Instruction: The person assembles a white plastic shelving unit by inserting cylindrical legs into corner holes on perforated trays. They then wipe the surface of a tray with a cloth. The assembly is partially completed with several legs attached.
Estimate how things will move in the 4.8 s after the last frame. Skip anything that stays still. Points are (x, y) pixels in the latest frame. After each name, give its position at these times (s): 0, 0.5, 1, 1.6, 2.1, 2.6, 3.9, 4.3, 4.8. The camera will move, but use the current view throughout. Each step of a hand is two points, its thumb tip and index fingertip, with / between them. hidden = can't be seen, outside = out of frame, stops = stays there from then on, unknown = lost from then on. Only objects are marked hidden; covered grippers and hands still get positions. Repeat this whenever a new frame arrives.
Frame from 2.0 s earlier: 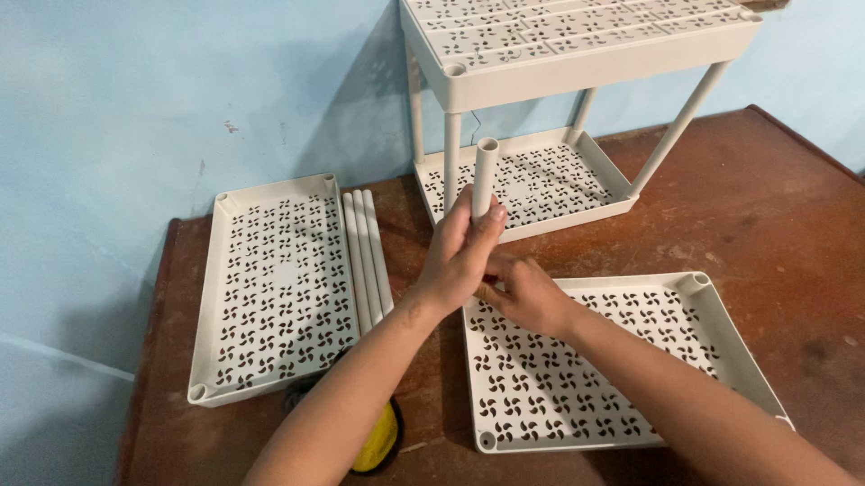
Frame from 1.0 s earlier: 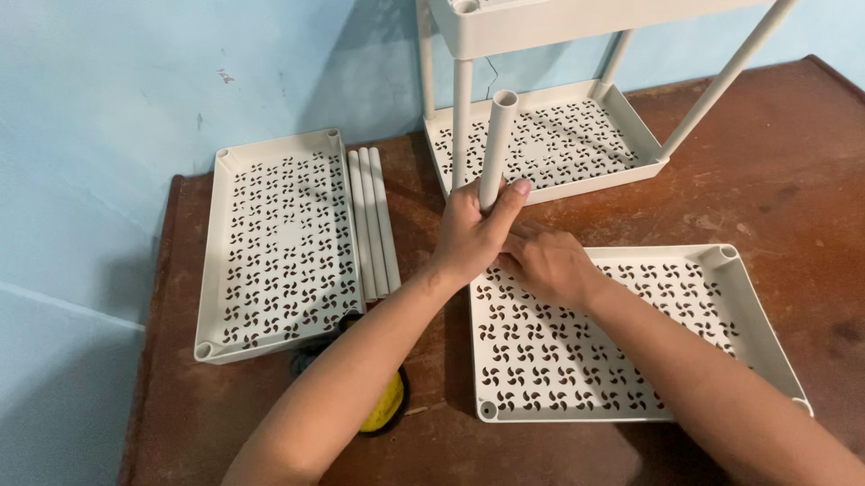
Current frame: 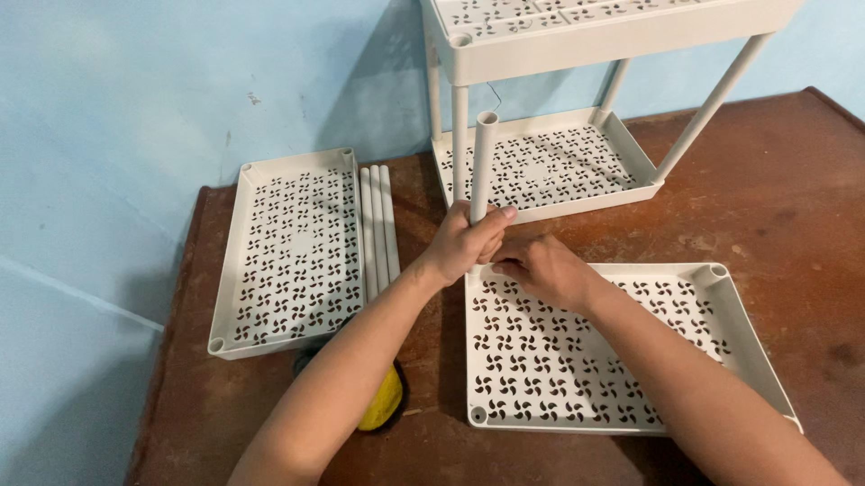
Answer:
white perforated tray: (615, 348) (615, 348) (609, 343) (610, 349) (613, 352) (613, 350) (605, 338) (608, 336) (610, 331)
left hand: (512, 213)/(479, 245) (519, 189)/(504, 225) (509, 212)/(496, 240) (514, 215)/(490, 238) (511, 200)/(481, 239) (512, 186)/(492, 229) (497, 203)/(483, 244) (507, 209)/(484, 244) (502, 197)/(492, 234)

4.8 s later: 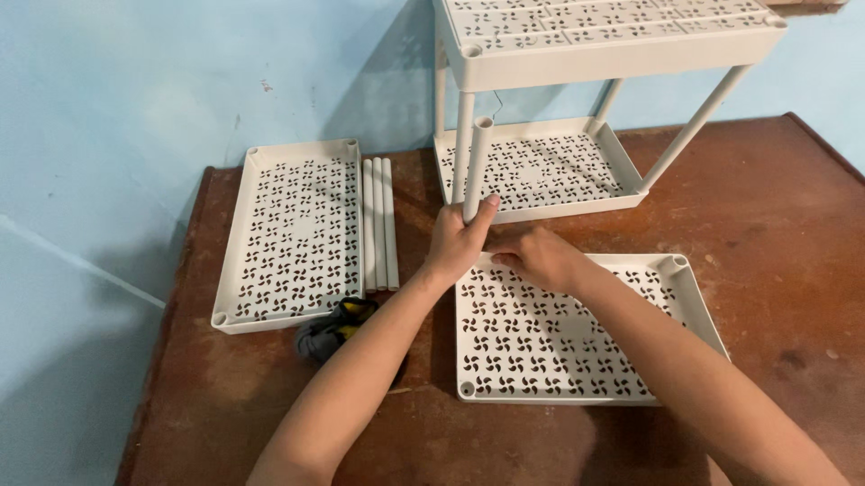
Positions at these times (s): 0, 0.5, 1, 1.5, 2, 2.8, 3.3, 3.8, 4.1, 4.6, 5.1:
white perforated tray: (589, 329) (589, 318) (590, 315) (584, 315) (567, 344) (577, 324) (585, 319) (576, 312) stops
white plastic tube leg: (389, 223) (389, 223) (389, 223) (389, 223) (389, 223) (389, 223) (389, 223) (389, 223) (389, 223) (405, 214) (359, 221)
left hand: (494, 199)/(483, 234) (498, 202)/(492, 212) (501, 199)/(494, 209) (513, 145)/(495, 183) (508, 154)/(485, 184) (504, 185)/(481, 209) (501, 169)/(479, 202) (471, 204)/(468, 166) (395, 230)/(404, 218) (385, 237)/(393, 236) (337, 207)/(356, 199)
right hand: (499, 265)/(486, 252) (504, 252)/(494, 239) (499, 247)/(491, 230) (447, 218)/(446, 200) (455, 245)/(455, 228) (512, 257)/(505, 244) (510, 253)/(502, 239) (508, 248)/(498, 232) (439, 285)/(420, 265) (404, 279)/(402, 265) (432, 296)/(425, 297)

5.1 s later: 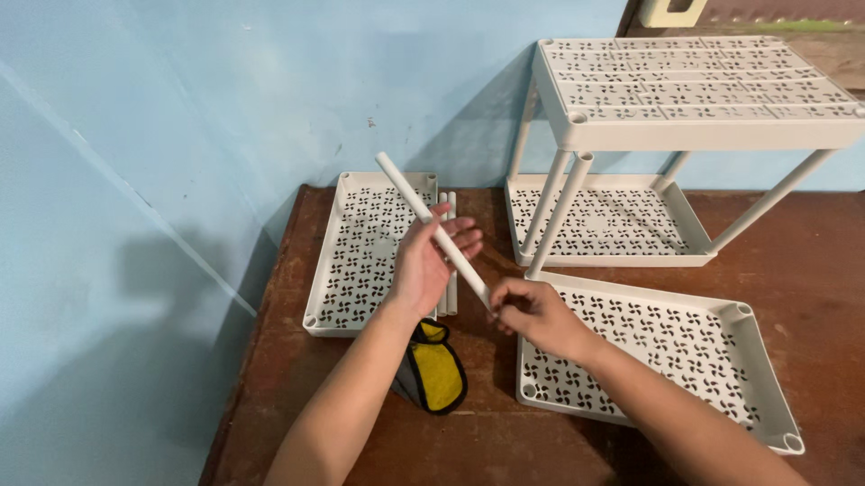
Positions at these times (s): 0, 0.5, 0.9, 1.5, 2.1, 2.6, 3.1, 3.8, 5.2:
white perforated tray: (646, 362) (646, 362) (646, 362) (646, 362) (646, 335) (649, 336) (657, 331) (701, 307) (701, 307)
white plastic tube leg: (438, 235) (460, 254) (571, 283) (795, 255) (798, 230) (793, 246) (786, 240) (796, 251) (796, 253)
left hand: (432, 221)/(448, 215) (408, 203)/(418, 234) (515, 274)/(530, 269) (723, 325)/(715, 311) (758, 292)/(767, 279) (755, 294)/(755, 282) (745, 290)/(756, 281) (744, 246)/(756, 234) outside/(851, 234)
right hand: (503, 314)/(496, 314) (532, 300)/(516, 274) (655, 279)/(647, 284) (827, 252)/(809, 233) (795, 267)/(788, 250) (786, 271)/(796, 253) (778, 266)/(766, 260) (777, 238)/(775, 254) (759, 247)/(754, 241)

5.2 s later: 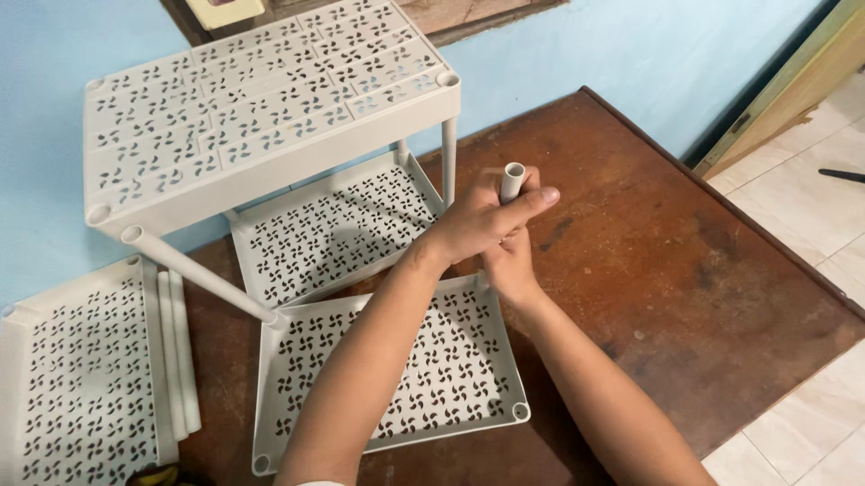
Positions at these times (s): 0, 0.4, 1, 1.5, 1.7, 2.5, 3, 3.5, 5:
white perforated tray: (389, 370) (389, 370) (389, 370) (389, 370) (384, 380) (398, 382) (391, 385) (389, 375) (356, 424)
white plastic tube leg: (208, 279) (208, 279) (208, 279) (208, 279) (208, 279) (208, 279) (208, 279) (208, 279) (169, 311)
left hand: (552, 197)/(510, 215) (549, 193)/(514, 211) (533, 198)/(504, 221) (533, 204)/(500, 226) (536, 198)/(502, 222) (536, 224)/(498, 247) (526, 208)/(504, 250) (531, 222)/(513, 240) (197, 286)/(217, 322)
right hand: (478, 227)/(474, 221) (476, 237)/(469, 228) (463, 256)/(476, 261) (461, 264)/(476, 274) (462, 263)/(464, 261) (494, 299)/(496, 302) (492, 295)/(502, 301) (493, 295)/(501, 295) (465, 222)/(474, 246)

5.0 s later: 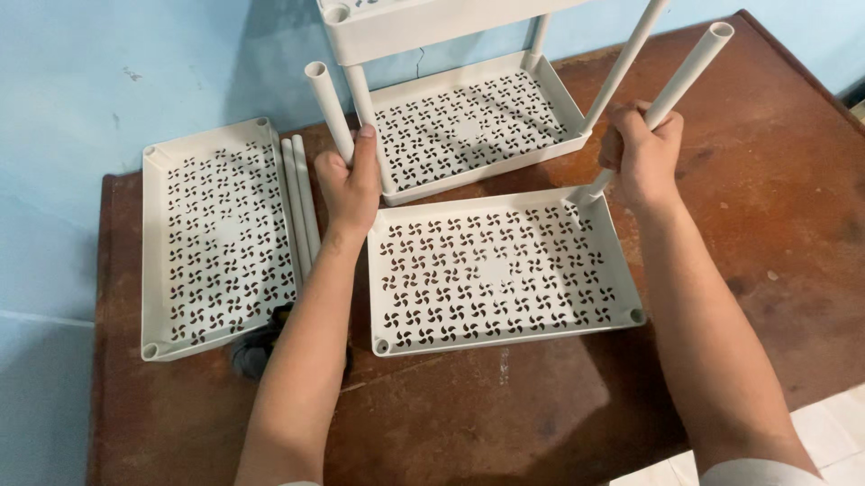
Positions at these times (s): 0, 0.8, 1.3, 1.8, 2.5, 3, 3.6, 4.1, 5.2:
white plastic tube leg: (342, 146) (346, 150) (349, 149) (340, 151) (343, 149) (345, 152) (345, 154) (356, 159) (359, 149)
white plastic tube leg: (654, 116) (645, 120) (647, 121) (641, 124) (640, 120) (637, 121) (641, 120) (647, 128) (647, 113)
left hand: (367, 129)/(373, 168) (349, 70)/(353, 100) (360, 84)/(340, 123) (342, 33)/(348, 83) (359, 106)/(359, 133) (376, 145)/(356, 176) (381, 163)/(365, 192) (384, 162)/(386, 189) (375, 174)/(372, 174)
right hand: (617, 111)/(622, 134) (639, 61)/(650, 92) (647, 71)/(672, 104) (658, 25)/(662, 74) (621, 87)/(621, 117) (604, 117)/(626, 141) (593, 137)/(618, 156) (585, 145)/(589, 164) (598, 195)/(602, 170)

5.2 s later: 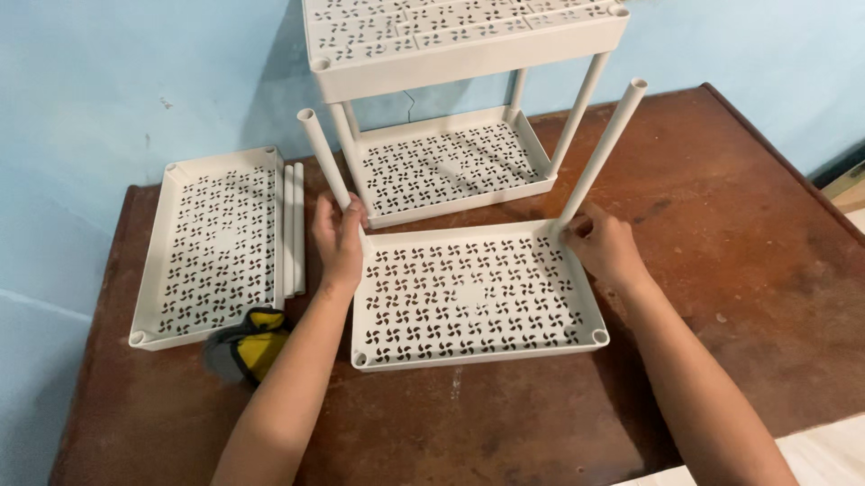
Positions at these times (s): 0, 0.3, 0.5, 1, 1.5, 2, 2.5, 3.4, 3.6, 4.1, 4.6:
white perforated tray: (470, 294) (491, 280) (486, 274) (486, 274) (486, 274) (486, 274) (486, 274) (486, 274) (486, 274) (476, 250) (482, 247)
white plastic tube leg: (337, 181) (354, 180) (354, 171) stops
white plastic tube leg: (595, 165) (598, 140) (589, 131) stops
white plastic tube leg: (299, 227) (299, 227) (299, 227) (299, 227) (310, 226) (300, 203) (283, 262) (504, 230) (575, 234) (693, 215) (681, 208)
left hand: (357, 204)/(356, 204) (357, 205)/(354, 196) (352, 204)/(343, 195) (269, 234)/(267, 229) (270, 259)/(272, 255) (285, 255)/(290, 237) (206, 241)/(245, 256) (438, 263)/(431, 280) (494, 254)/(496, 269) (632, 265)/(639, 258) (629, 263)/(642, 251)
right hand: (564, 236)/(570, 213) (569, 210)/(573, 191) (554, 223)/(586, 229) (361, 294)/(352, 273) (312, 282)/(312, 270) (326, 272)/(328, 264) (381, 277)/(370, 269) (606, 180)/(560, 200) (705, 209)/(625, 200) (690, 227)/(684, 212) (679, 219)/(668, 209)

